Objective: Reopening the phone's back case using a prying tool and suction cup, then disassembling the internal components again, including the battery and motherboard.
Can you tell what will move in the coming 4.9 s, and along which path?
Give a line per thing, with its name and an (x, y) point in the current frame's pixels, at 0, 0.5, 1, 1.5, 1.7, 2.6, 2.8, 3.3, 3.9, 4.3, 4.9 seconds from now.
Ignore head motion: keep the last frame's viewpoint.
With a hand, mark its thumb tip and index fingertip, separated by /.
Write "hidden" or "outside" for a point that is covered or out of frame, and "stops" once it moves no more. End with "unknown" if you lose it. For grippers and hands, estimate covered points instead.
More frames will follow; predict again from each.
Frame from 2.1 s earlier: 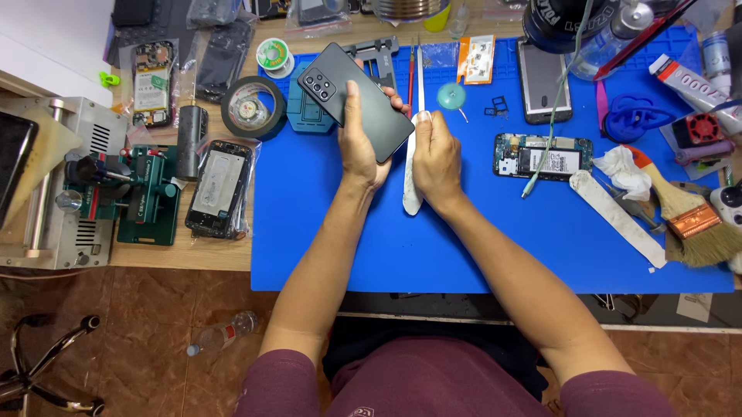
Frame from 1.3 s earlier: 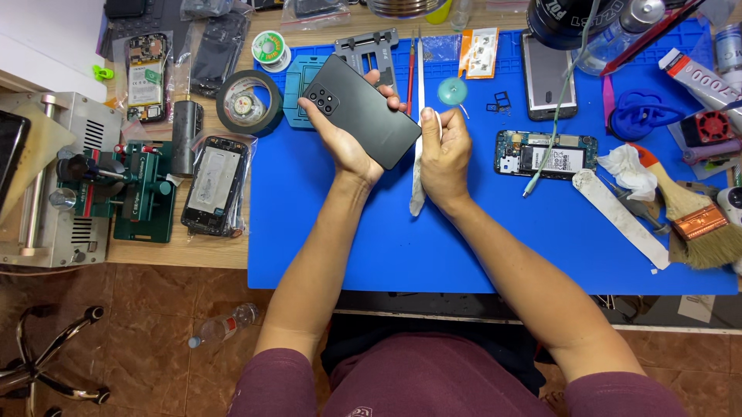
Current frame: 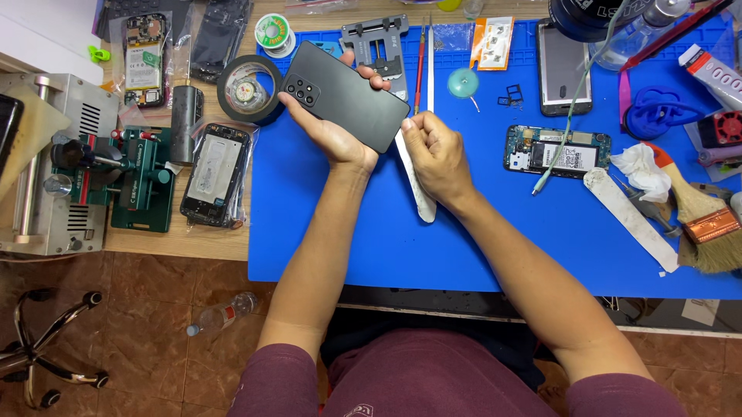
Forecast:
black smartphone: (345, 97) (340, 94) (345, 86) (368, 68) (365, 66) (342, 95) (335, 119) (337, 128) stops
flat white prying tool: (414, 177) (410, 184) (420, 178) (430, 180) (431, 172) (438, 133) (422, 161) (407, 162) (441, 161) stops
left hand: (282, 100)/(350, 62) (278, 93)/(346, 59) (295, 77)/(347, 55) (403, 99)/(372, 61) (408, 111)/(361, 46) (381, 119)/(350, 79) (382, 144)/(336, 104) (384, 154)/(333, 107) stops
right hand: (405, 128)/(409, 148) (395, 140)/(395, 156) (395, 144)/(396, 117) (420, 122)/(406, 117) (427, 116)/(410, 113) (437, 145)/(437, 126) (416, 164)/(419, 165) (400, 164)/(408, 171) (397, 163)/(412, 167) (401, 166)/(414, 173) (395, 164)/(407, 167)

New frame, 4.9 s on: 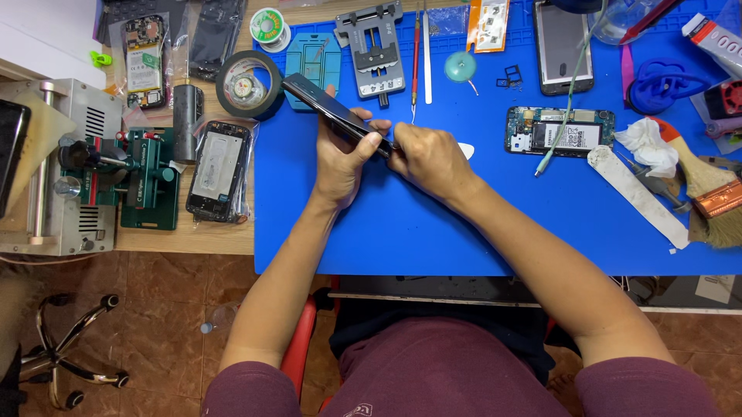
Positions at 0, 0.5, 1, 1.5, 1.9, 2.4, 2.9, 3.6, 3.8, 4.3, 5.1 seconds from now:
black smartphone: (337, 115) (331, 117) (335, 115) (346, 107) (389, 77) (380, 76) (378, 76) (343, 67) (351, 70) stops
left hand: (379, 141)/(332, 94) (373, 137)/(334, 96) (374, 137)/(350, 102) (366, 131)/(367, 92) (411, 110)/(418, 85) (403, 100)/(398, 75) (399, 105)/(392, 66) (332, 70)/(359, 58) (349, 72)/(370, 63) (377, 82)/(359, 62) (377, 76)/(364, 54)
right hand: (394, 152)/(405, 155) (399, 153)/(408, 159) (395, 148)/(405, 153) (422, 138)/(423, 112) (437, 133)/(430, 116) (430, 119)/(418, 103) (434, 119)/(424, 103) (431, 117)/(431, 111) (420, 100)/(429, 91) (417, 87)/(411, 82) (401, 82)/(404, 81)

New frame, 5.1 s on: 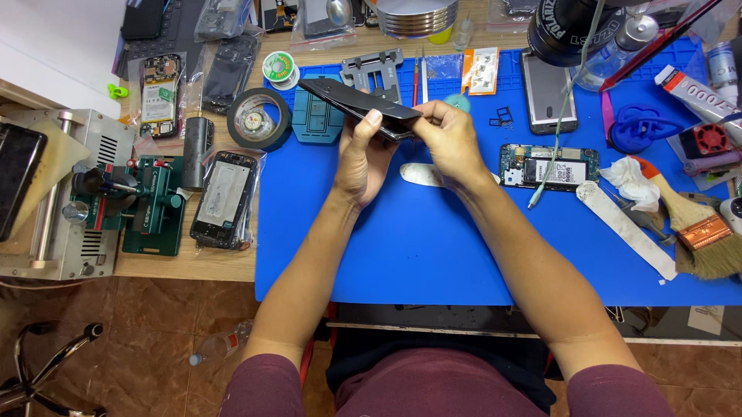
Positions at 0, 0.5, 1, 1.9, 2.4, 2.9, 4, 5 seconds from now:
black smartphone: (359, 108) (356, 108) (326, 109) (347, 107) (399, 135) (403, 135) (393, 196) (362, 122)
left hand: (381, 115)/(369, 95) (362, 109)/(374, 103) (328, 105)/(344, 105) (322, 110)/(365, 89) (430, 187)/(410, 111) (378, 131)/(418, 101) (373, 141)/(433, 212) (392, 140)/(349, 94)
right hand: (402, 120)/(405, 119) (407, 116)/(412, 118) (452, 102)/(450, 107) (419, 126)/(411, 127) (406, 154)/(427, 89) (395, 162)/(421, 91) (439, 196)/(402, 120) (410, 155)/(423, 94)

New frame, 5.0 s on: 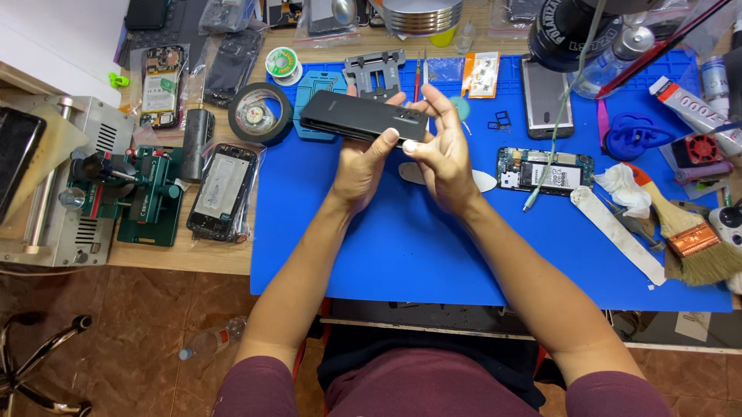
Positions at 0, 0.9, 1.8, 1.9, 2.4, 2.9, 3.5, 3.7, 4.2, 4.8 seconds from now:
black smartphone: (364, 119) (336, 116) (323, 147) (325, 148) (330, 152) (325, 147) (335, 155) (359, 153) (399, 164) (392, 160)
flat white prying tool: (446, 176) (430, 174) (400, 176) (434, 188) (435, 181) (440, 180) (416, 153) (441, 166) (438, 161) (436, 160)
left hand: (393, 138)/(352, 91) (345, 152)/(344, 74) (358, 157)/(325, 132) (361, 159)/(326, 133) (368, 165)/(327, 132) (358, 161)/(325, 128) (339, 191)/(350, 131) (347, 180)/(369, 138) (408, 220)/(402, 149) (402, 210)/(390, 148)
right hand: (410, 153)/(425, 94) (426, 191)/(429, 168) (401, 179)/(403, 182) (395, 182)/(403, 186) (386, 178)/(398, 185) (387, 173)/(391, 176) (409, 148)/(405, 151) (418, 142)/(409, 136) (400, 176)/(408, 114) (409, 171)/(407, 112)

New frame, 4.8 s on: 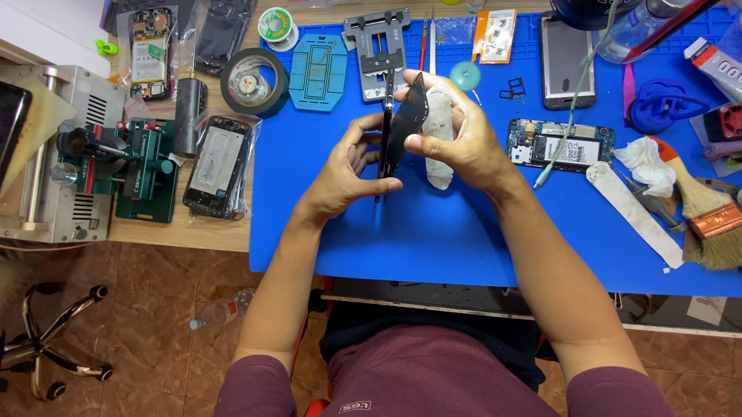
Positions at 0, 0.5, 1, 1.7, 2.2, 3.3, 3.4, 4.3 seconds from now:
black smartphone: (392, 133) (389, 133) (386, 114) (365, 116) (364, 118) (368, 119) (372, 121) (364, 118)
flat white prying tool: (438, 134) (439, 136) (434, 132) (438, 135) (429, 159) (411, 143) (413, 140) (406, 154)
left hand: (401, 188)/(391, 120) (394, 188)/(389, 122) (380, 140)/(385, 108) (347, 115)/(357, 124) (350, 94)/(377, 116) (386, 116)/(369, 112) (390, 119)/(371, 116) (376, 115)/(366, 108)
right hand: (408, 146)/(408, 79) (412, 144)/(408, 76) (399, 133)/(412, 77) (437, 102)/(419, 77) (407, 129)/(402, 136) (402, 144)/(406, 155) (404, 140)/(406, 152) (393, 155)/(403, 169)

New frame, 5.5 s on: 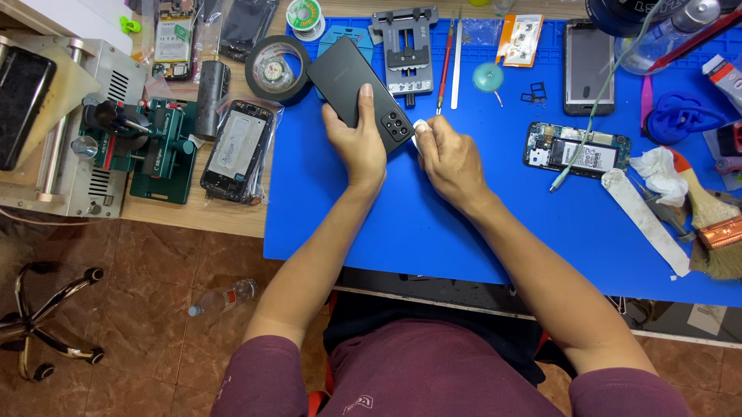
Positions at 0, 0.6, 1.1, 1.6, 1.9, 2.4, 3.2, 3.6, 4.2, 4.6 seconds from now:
black smartphone: (361, 96) (359, 93) (360, 81) (386, 77) (387, 81) (381, 90) (387, 87) stops
flat white prying tool: (421, 136) (404, 156) (445, 177) stops
left hand: (364, 87)/(353, 101) (366, 86)/(353, 102) (342, 98)/(347, 98) (392, 119)/(378, 77) (396, 115)/(372, 73) (413, 115)/(383, 76) (416, 118)/(381, 74) (417, 119)/(389, 80) (418, 119)/(394, 82) (409, 125)/(393, 92)
right hand: (422, 130)/(421, 148) (405, 144)/(411, 161) (417, 144)/(420, 112) (413, 148)/(439, 88) (419, 138)/(437, 93) (439, 119)/(431, 95) (453, 113)/(431, 103) (454, 111)/(431, 115) (460, 109)/(439, 134) (467, 100)/(438, 123)

